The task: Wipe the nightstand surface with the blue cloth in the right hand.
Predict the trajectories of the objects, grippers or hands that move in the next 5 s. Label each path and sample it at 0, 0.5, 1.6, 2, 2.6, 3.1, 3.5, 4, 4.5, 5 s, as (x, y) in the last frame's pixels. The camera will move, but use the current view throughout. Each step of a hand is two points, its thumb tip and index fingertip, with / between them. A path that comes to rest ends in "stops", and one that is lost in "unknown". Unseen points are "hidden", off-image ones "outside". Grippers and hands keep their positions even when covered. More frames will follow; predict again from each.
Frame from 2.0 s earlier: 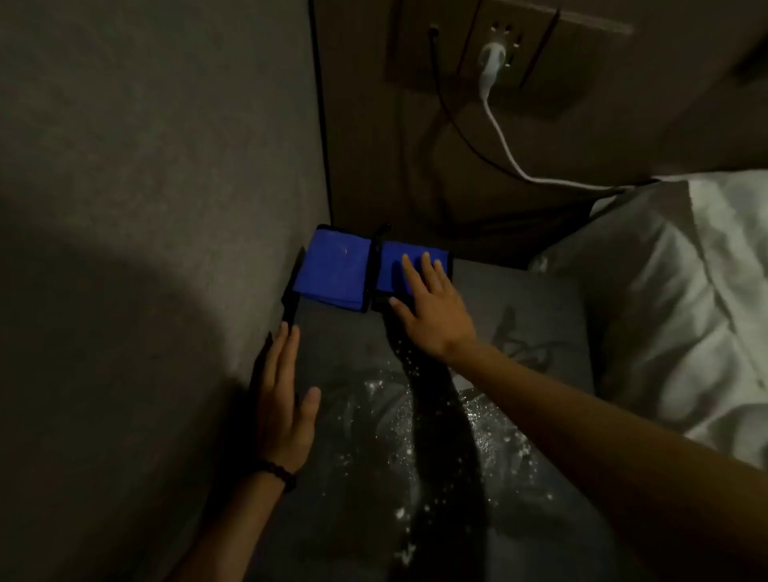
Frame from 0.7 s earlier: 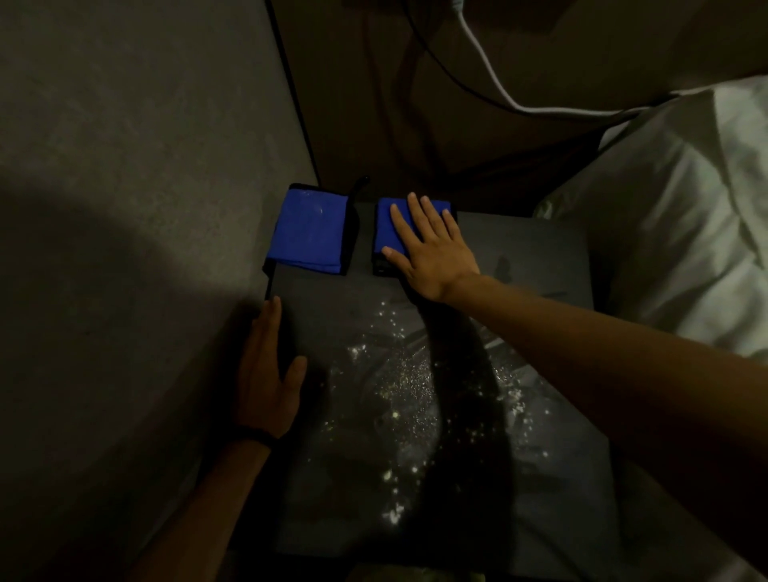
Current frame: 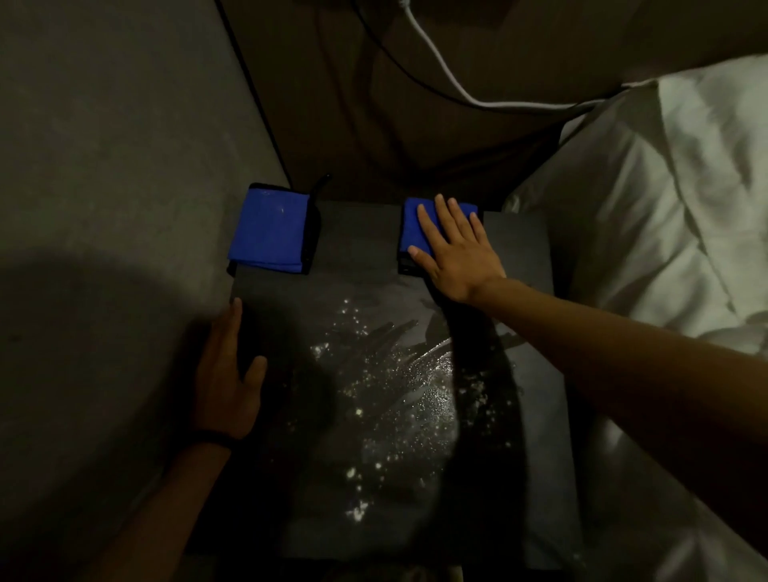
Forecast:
blue and black cloth: (440, 235) (496, 242) (510, 279) (444, 288) (397, 292) (357, 303) (331, 312) (325, 315) (323, 315) (296, 326)
left hand: (258, 351)/(236, 301) (258, 353)/(238, 302) (262, 352)/(240, 301) (262, 351)/(238, 301) (259, 353)/(235, 300) (262, 351)/(233, 300) (265, 354)/(232, 298) (263, 338)/(234, 289) (270, 239)/(254, 231) (264, 257)/(267, 237)
right hand: (413, 249)/(425, 204) (468, 254)/(481, 212) (483, 292)/(495, 248) (415, 303)/(425, 257) (368, 307)/(378, 258) (328, 321)/(335, 270) (299, 332)/(308, 279) (292, 336)/(300, 282) (290, 335)/(299, 284) (273, 366)/(262, 318)

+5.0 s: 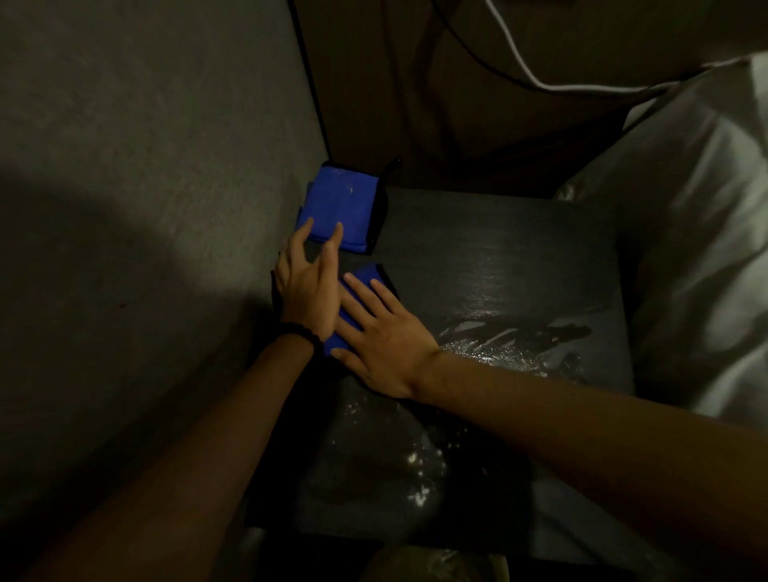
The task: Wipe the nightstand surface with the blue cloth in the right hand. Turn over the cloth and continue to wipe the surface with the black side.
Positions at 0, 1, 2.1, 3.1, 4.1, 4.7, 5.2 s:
blue and black cloth: (355, 310) (474, 333) (578, 359) (592, 414) (632, 473) (591, 474) (609, 453)
left hand: (332, 238)/(328, 220) (312, 285)/(313, 262) (320, 291)/(318, 265) (341, 295)/(329, 268) stops
right hand: (334, 348)/(322, 301) (458, 361)/(444, 309) (569, 406)/(560, 358) (610, 370)/(599, 374) (594, 410)/(607, 424) (611, 549)/(603, 493) (622, 386)/(628, 393)

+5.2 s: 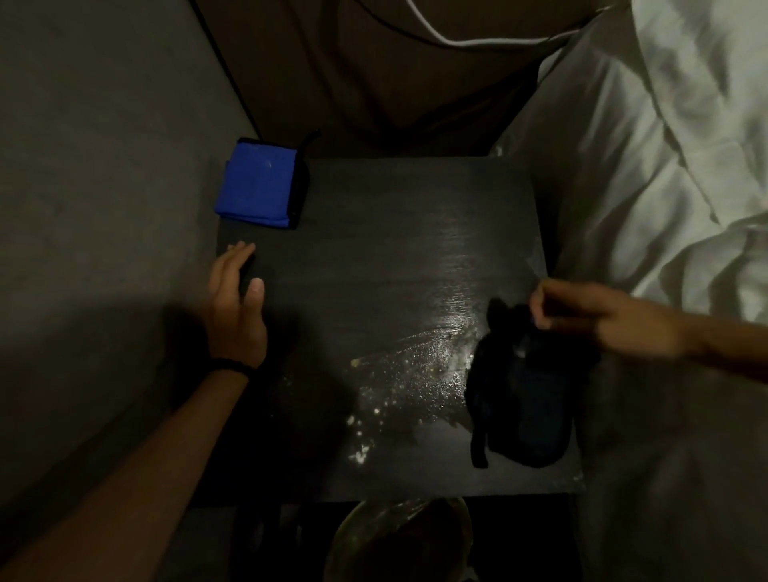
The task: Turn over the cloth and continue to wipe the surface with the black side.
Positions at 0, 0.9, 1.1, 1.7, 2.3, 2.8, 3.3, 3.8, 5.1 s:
blue and black cloth: (526, 386) (447, 339) (396, 336) (270, 347) (269, 388) (347, 386) (459, 380) (533, 398) (464, 418)
left hand: (252, 268)/(253, 248) (229, 266)/(240, 240) (214, 271)/(219, 239) (201, 268)/(234, 247) (214, 275)/(238, 250) (220, 279)/(243, 251) (223, 276)/(249, 254) (223, 273)/(250, 256) (230, 288)/(250, 263)
right hand: (535, 323)/(537, 328) (412, 365)/(431, 312) (362, 368)/(379, 311) (238, 398)/(233, 332) (257, 449)/(232, 384) (335, 443)/(314, 378) (437, 429)/(432, 360) (503, 439)/(511, 376) (436, 472)/(436, 407)

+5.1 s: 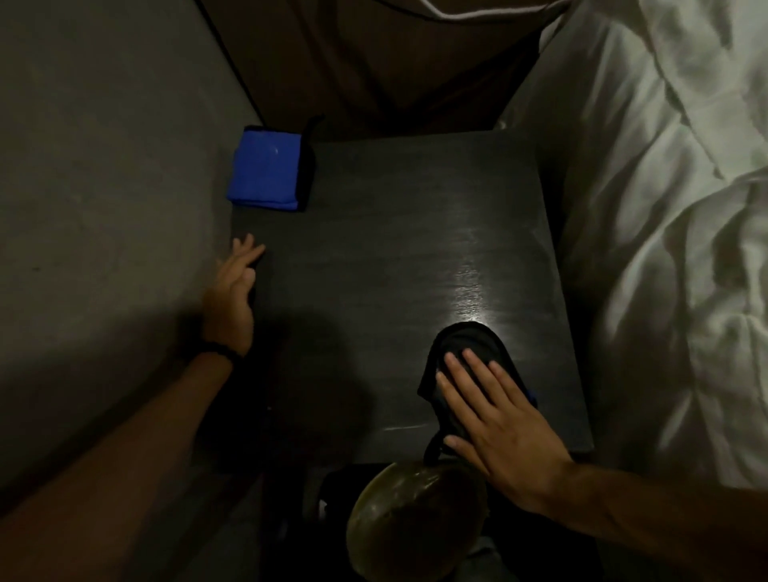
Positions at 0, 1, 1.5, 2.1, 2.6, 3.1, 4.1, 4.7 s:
blue and black cloth: (473, 384) (396, 389) (379, 387) (343, 386) (305, 381) (312, 387) (376, 322) (448, 262)
left hand: (246, 269)/(263, 246) (245, 268)/(266, 250) (247, 268)/(266, 250) (247, 269)/(268, 253) (250, 267)/(266, 249) (250, 269)/(264, 253) (253, 269)/(265, 252) (276, 263)/(282, 253)
right hand: (447, 434)/(446, 375) (379, 447)/(369, 383) (360, 447)/(348, 382) (321, 441)/(306, 379) (304, 437)/(273, 381) (301, 438)/(275, 383) (359, 373)/(348, 314) (420, 284)/(428, 239)

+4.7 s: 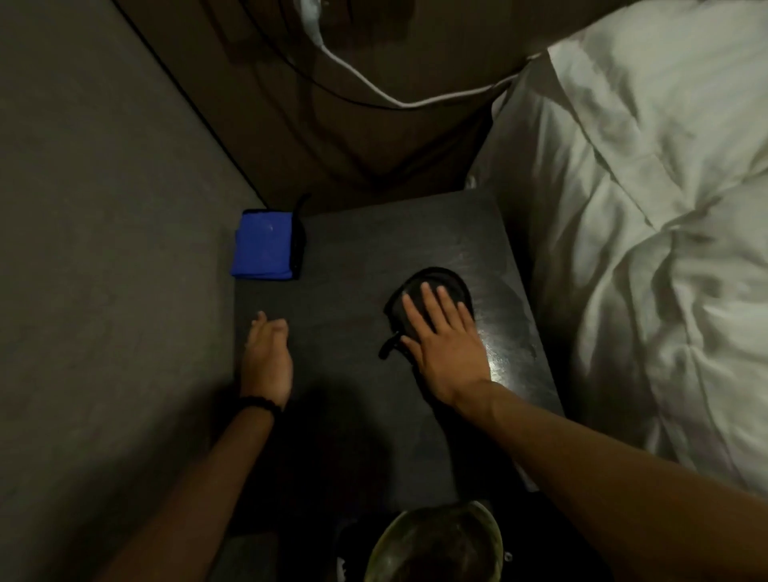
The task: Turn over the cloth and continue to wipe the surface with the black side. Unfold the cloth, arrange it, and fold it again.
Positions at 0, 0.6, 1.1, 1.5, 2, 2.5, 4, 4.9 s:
blue and black cloth: (430, 312) (454, 297) (408, 242) hidden hidden hidden hidden hidden
left hand: (274, 328)/(280, 317) (297, 347)/(315, 334) (342, 219)/(356, 207) unknown
right hand: (406, 335)/(409, 292) (447, 307)/(443, 284) (422, 184)/(375, 179) unknown

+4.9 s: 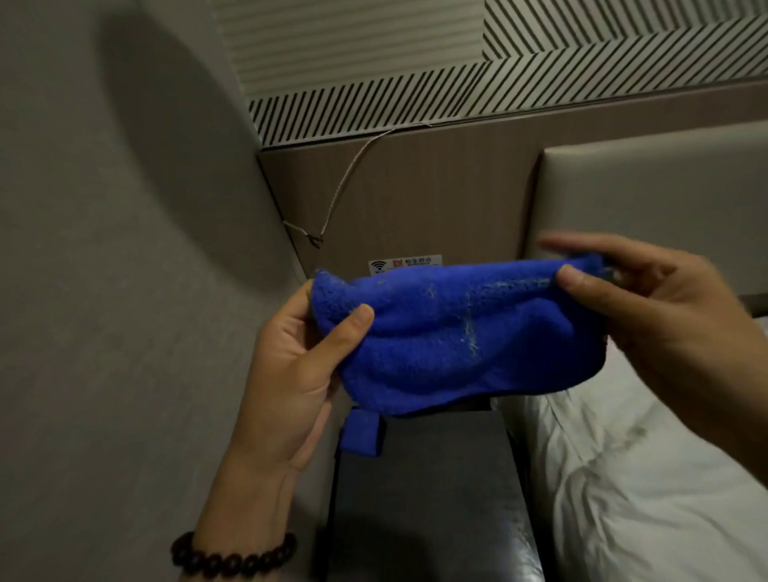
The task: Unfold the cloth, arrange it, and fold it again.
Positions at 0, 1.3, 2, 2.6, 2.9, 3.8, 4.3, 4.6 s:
blue and black cloth: (458, 334) (470, 371) (405, 404) (391, 423) (403, 456) (402, 435) stops
left hand: (369, 311)/(370, 284) (452, 333)/(489, 322) (384, 366)/(395, 352) (394, 414)/(390, 403) (405, 444)/(399, 432) (370, 431)/(373, 425) (344, 446)/(342, 446) (353, 438)/(353, 438)
right hand: (585, 276)/(565, 215) (502, 378)/(501, 350) (428, 352)/(420, 358) (412, 410)/(416, 390) (412, 447)/(415, 437) (418, 431)/(420, 411) (406, 457)/(398, 428) (406, 465)/(399, 440)

